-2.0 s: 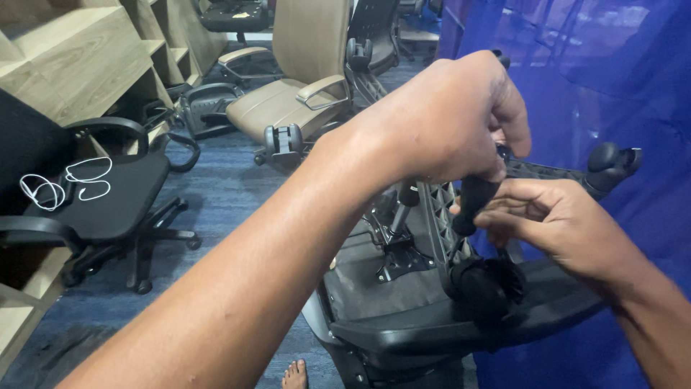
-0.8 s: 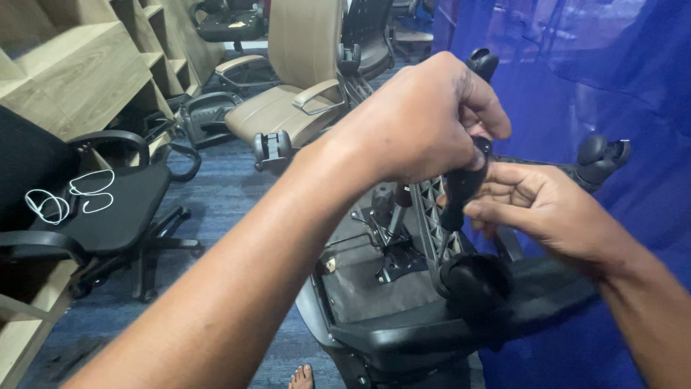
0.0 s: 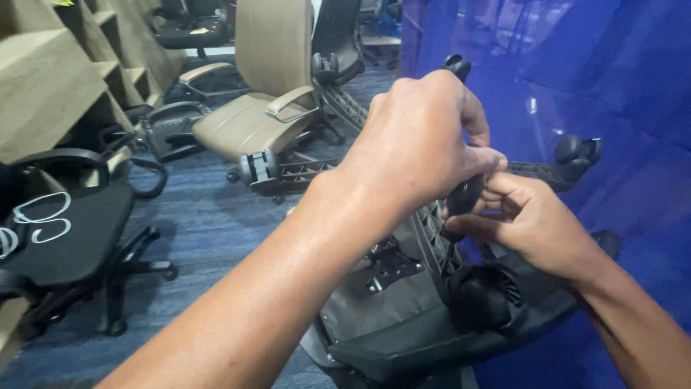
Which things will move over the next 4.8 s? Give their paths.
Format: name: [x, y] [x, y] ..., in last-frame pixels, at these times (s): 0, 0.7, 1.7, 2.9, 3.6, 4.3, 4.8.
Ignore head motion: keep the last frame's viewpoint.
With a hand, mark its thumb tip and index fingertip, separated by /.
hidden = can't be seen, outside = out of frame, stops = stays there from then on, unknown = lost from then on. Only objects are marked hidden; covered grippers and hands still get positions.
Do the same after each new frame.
black-handled screwdriver: [462, 198] [452, 198] [443, 195] [494, 211] [467, 195] [437, 187] [425, 181]
left hand: [492, 161]/[473, 140] [469, 174]/[469, 146] [431, 175]/[458, 161] [496, 179]/[518, 187] [473, 167]/[500, 177] [436, 157]/[467, 153] [439, 155]/[457, 148]
right hand: [464, 229]/[458, 210] [450, 226]/[437, 209] [434, 228]/[438, 214] [462, 235]/[475, 244] [439, 215]/[452, 217] [422, 204]/[444, 205] [414, 193]/[434, 190]

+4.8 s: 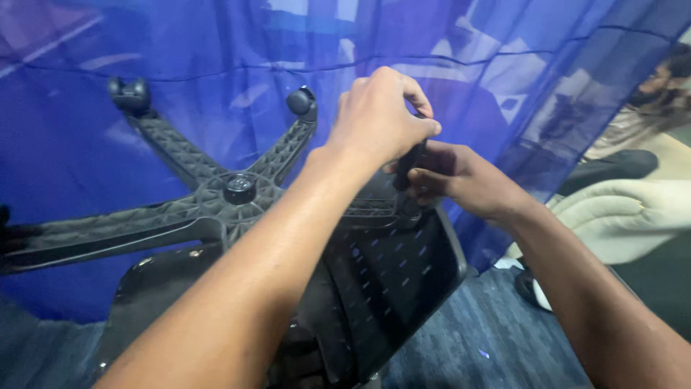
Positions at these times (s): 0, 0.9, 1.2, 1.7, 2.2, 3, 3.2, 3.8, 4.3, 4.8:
black-handled screwdriver: [408, 160] [411, 157] [408, 160] [414, 158] [418, 161] [426, 167] [421, 164] [415, 165] [412, 160] [408, 157]
left hand: [433, 128]/[423, 118] [424, 130]/[411, 120] [437, 127]/[424, 107] [436, 128]/[412, 119] [446, 141]/[432, 119] [440, 151]/[447, 127] [440, 139]/[425, 125] [422, 140]/[412, 129] [427, 136]/[421, 123] [422, 132]/[403, 128]
right hand: [408, 174]/[392, 165] [417, 176]/[398, 169] [404, 177]/[402, 167] [405, 178]/[402, 170] [407, 184]/[406, 180] [424, 186]/[406, 171] [411, 185]/[408, 168] [410, 191]/[405, 177] [407, 194]/[398, 184] [408, 181]/[404, 167]

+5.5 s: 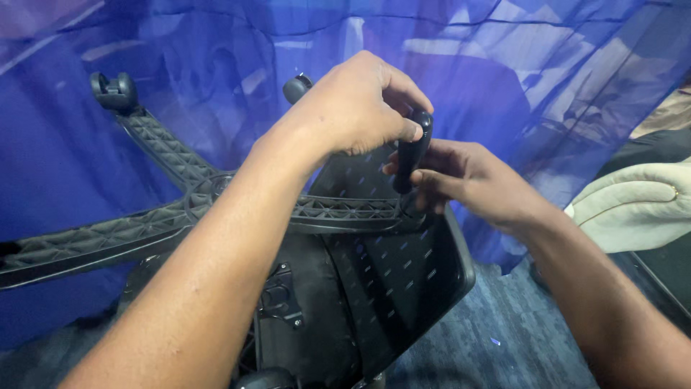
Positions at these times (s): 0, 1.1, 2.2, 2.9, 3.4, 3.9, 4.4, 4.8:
black-handled screwdriver: [410, 155] [401, 160] [408, 157] [425, 165] [426, 164] [415, 165] [421, 160] [411, 158]
left hand: [426, 134]/[435, 105] [418, 137]/[399, 117] [422, 127]/[400, 118] [468, 143]/[448, 106] [463, 135]/[453, 113] [435, 138]/[423, 96] [444, 132]/[431, 99] [436, 124]/[416, 105]
right hand: [413, 179]/[396, 169] [398, 184]/[393, 171] [399, 187]/[392, 178] [415, 187]/[399, 185] [423, 182]/[400, 176] [416, 185]/[397, 174] [416, 178]/[399, 170] [413, 177]/[398, 169]

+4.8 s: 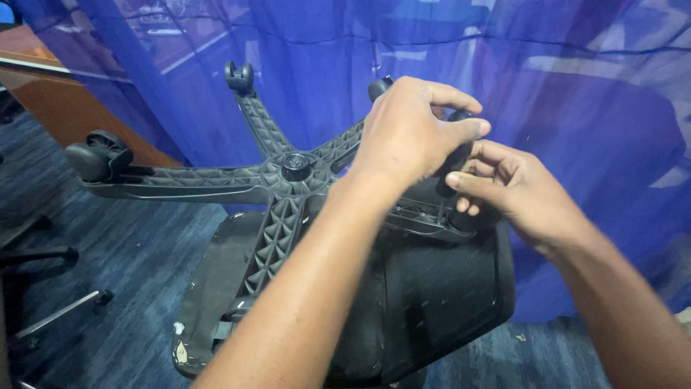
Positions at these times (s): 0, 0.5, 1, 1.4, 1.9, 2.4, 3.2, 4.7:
black-handled screwdriver: [455, 159] [457, 161] [451, 155] [462, 155] [469, 161] [471, 158] [471, 163] [477, 150]
left hand: [482, 126]/[471, 105] [489, 131]/[478, 114] [463, 125]/[453, 110] [486, 124]/[473, 113] [487, 129]/[478, 115] [498, 126]/[480, 116] [484, 128]/[505, 110] [504, 118]/[504, 73]
right hand: [453, 178]/[444, 169] [451, 188]/[445, 185] [445, 176]/[443, 161] [446, 178]/[447, 169] [458, 187]/[451, 168] [451, 180]/[454, 169] [471, 184]/[456, 184] [467, 173]/[454, 167]

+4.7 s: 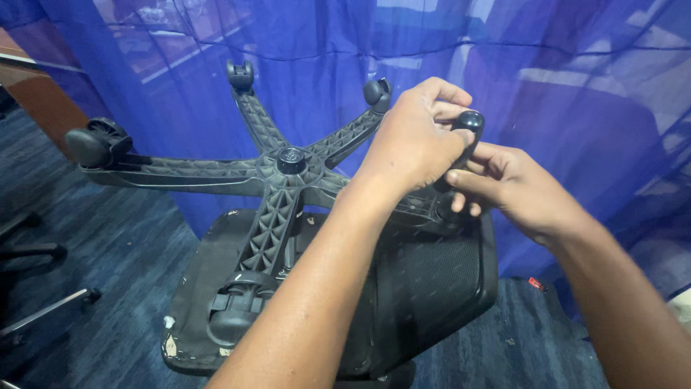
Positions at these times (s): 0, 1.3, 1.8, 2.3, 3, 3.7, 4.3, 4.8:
black-handled screwdriver: [458, 155] [460, 131] [383, 136] [291, 134] [268, 139] [255, 143] [247, 145] [266, 146]
black five-legged chair base with casters: [290, 169] [290, 169] [305, 179] [274, 183] [247, 181] [235, 182] [213, 181] [216, 182]
left hand: [481, 125]/[480, 85] [382, 101]/[378, 76] [306, 217]/[292, 198] [283, 188]/[276, 164] [270, 173]/[267, 159] [269, 164]/[264, 145] stops
right hand: [450, 177]/[437, 172] [442, 149]/[444, 124] [374, 149]/[371, 130] [285, 148]/[283, 127] [249, 131]/[249, 113] [241, 130]/[264, 117] [231, 128]/[245, 112] [263, 132]/[298, 127]

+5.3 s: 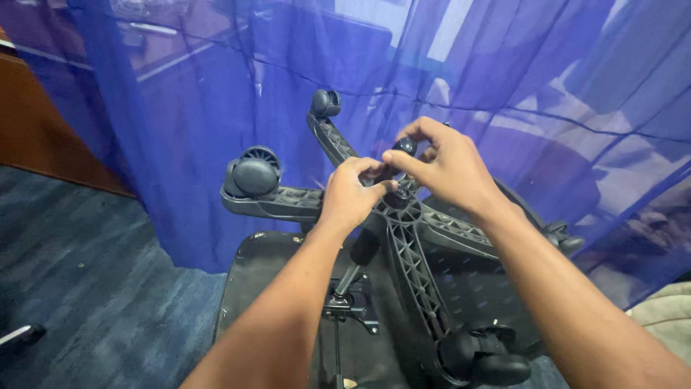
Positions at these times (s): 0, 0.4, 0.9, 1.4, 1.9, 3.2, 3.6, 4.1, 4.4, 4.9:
black-handled screwdriver: [393, 164] [391, 162] [399, 169] [392, 166] [395, 162] [401, 165] [403, 163] [409, 169] stops
black five-legged chair base with casters: [398, 205] [406, 205] [413, 209] [410, 209] [415, 205] [414, 212] stops
left hand: [394, 186]/[380, 167] [394, 188]/[381, 172] [395, 194]/[386, 176] [389, 189]/[378, 172] [399, 190]/[392, 180] [394, 184]/[391, 160] [394, 184]/[388, 169] [404, 188]/[393, 162] [405, 188]/[388, 171] [410, 184]/[394, 162]
right hand: [394, 159]/[404, 145] [397, 162]/[412, 145] [393, 155]/[416, 143] [385, 152]/[404, 141] [393, 152]/[400, 136] [417, 154]/[402, 144] [425, 154]/[411, 142] [430, 162]/[408, 148] [411, 160]/[416, 150] [425, 166]/[428, 140]

